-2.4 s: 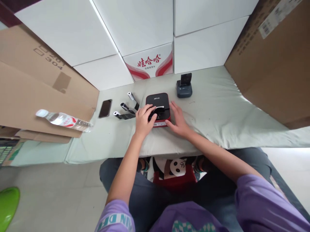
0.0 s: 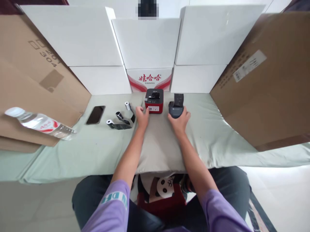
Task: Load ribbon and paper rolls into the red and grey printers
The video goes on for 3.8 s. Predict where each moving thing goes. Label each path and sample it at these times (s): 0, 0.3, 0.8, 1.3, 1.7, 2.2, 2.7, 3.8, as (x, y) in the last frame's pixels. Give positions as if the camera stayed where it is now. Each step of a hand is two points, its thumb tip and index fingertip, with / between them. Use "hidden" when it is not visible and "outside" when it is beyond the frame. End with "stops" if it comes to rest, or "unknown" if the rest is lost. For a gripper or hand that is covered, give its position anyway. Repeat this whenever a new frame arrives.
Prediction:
small grey printer: (176, 109) (158, 125) (156, 130) stops
left hand: (148, 108)/(145, 109) (149, 127)/(152, 123) (147, 135)/(151, 126) (144, 136)/(150, 128) (145, 137)/(150, 127) (145, 135)/(150, 128) (146, 125)/(152, 118) unknown
right hand: (169, 114)/(183, 105) (152, 132)/(166, 119) (159, 144)/(163, 127) (159, 144)/(163, 127) (160, 141)/(163, 126) stops

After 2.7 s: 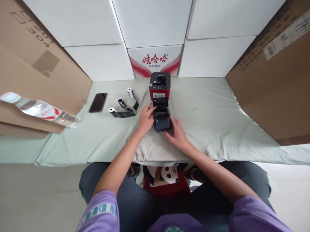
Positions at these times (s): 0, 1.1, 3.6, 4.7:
black roll with white end: (114, 113) (114, 113) (114, 113) (150, 105)

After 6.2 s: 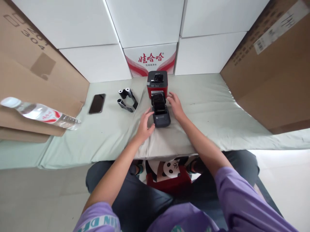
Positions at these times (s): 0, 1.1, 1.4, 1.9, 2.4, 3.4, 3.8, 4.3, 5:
left hand: (153, 124)/(154, 113) (149, 123)/(156, 111) (151, 121)/(157, 113) (157, 119)/(161, 118) (160, 126)/(164, 125) (154, 119)/(153, 109) (153, 117)/(157, 111) (151, 119)/(157, 112) (151, 122)/(154, 114)
right hand: (168, 97)/(168, 93) (162, 106)/(161, 102) (162, 106)/(161, 105) (162, 105)/(161, 103) (161, 105)/(161, 104) (162, 105)/(162, 102) (162, 106)/(160, 105) stops

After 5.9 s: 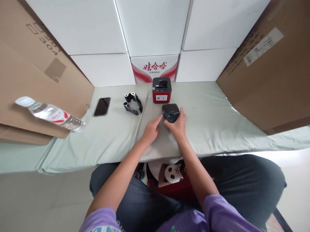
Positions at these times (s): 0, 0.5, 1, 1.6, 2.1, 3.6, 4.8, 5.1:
red printer with black lid: (162, 90) (162, 90) (162, 90) (163, 90) (162, 96) (163, 110) (162, 108) (163, 111)
small grey printer: (171, 113) (184, 95) stops
left hand: (156, 127)/(163, 116) (161, 128)/(167, 121) (161, 128)/(166, 122) (153, 101)/(148, 97) (156, 97)/(157, 97) (152, 112)/(150, 111) (154, 120)/(152, 115) (154, 122)/(152, 117)
right hand: (166, 119)/(181, 105) (178, 100)/(194, 91) (179, 100)/(195, 90) (165, 102)/(171, 90) (166, 105)/(170, 94) (173, 131)/(174, 113) (177, 107)/(172, 106) (163, 107)/(160, 106)

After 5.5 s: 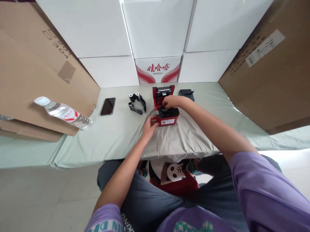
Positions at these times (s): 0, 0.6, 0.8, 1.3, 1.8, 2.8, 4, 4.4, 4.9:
red printer with black lid: (166, 111) (166, 110) (166, 111) (166, 113) (167, 99) (166, 101) (165, 108) stops
black ribbon roll with wide core: (132, 106) (132, 106) (132, 106) (132, 106) (132, 106) (132, 106) (130, 107) (129, 110) (125, 104)
black roll with white end: (164, 106) (164, 101) (162, 100) (139, 85) (122, 92) (129, 101) stops
left hand: (159, 123)/(156, 118) (160, 124)/(158, 118) (161, 124)/(158, 118) (160, 124)/(158, 117) (161, 124)/(158, 118) (161, 124)/(158, 117) (131, 115)/(132, 106) (127, 112)/(128, 107) (132, 107)/(127, 107)
right hand: (168, 107)/(164, 109) (167, 106)/(162, 102) (161, 100)/(156, 99) (137, 86)/(134, 85) (126, 94)/(118, 90) (126, 89)/(123, 89) (183, 128)/(180, 122) stops

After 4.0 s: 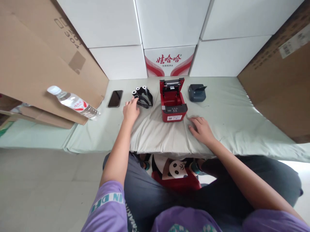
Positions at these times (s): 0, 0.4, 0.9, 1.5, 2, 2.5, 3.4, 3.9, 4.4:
black ribbon roll with wide core: (137, 101) (135, 103) (132, 97) (171, 100) (176, 107) (175, 108) hidden hidden hidden
left hand: (137, 108)/(139, 99) (133, 106)/(135, 101) (139, 101)/(133, 100) (167, 103)/(169, 100) (174, 106)/(174, 105) (172, 115)/(174, 111) (169, 114)/(169, 103) stops
right hand: (190, 126)/(188, 120) (191, 127)/(187, 121) (189, 127)/(187, 122) (187, 125)/(186, 120) (190, 114)/(187, 107) (185, 89)/(178, 89) (179, 100)/(179, 86) (181, 101)/(179, 86) (182, 104)/(179, 88)

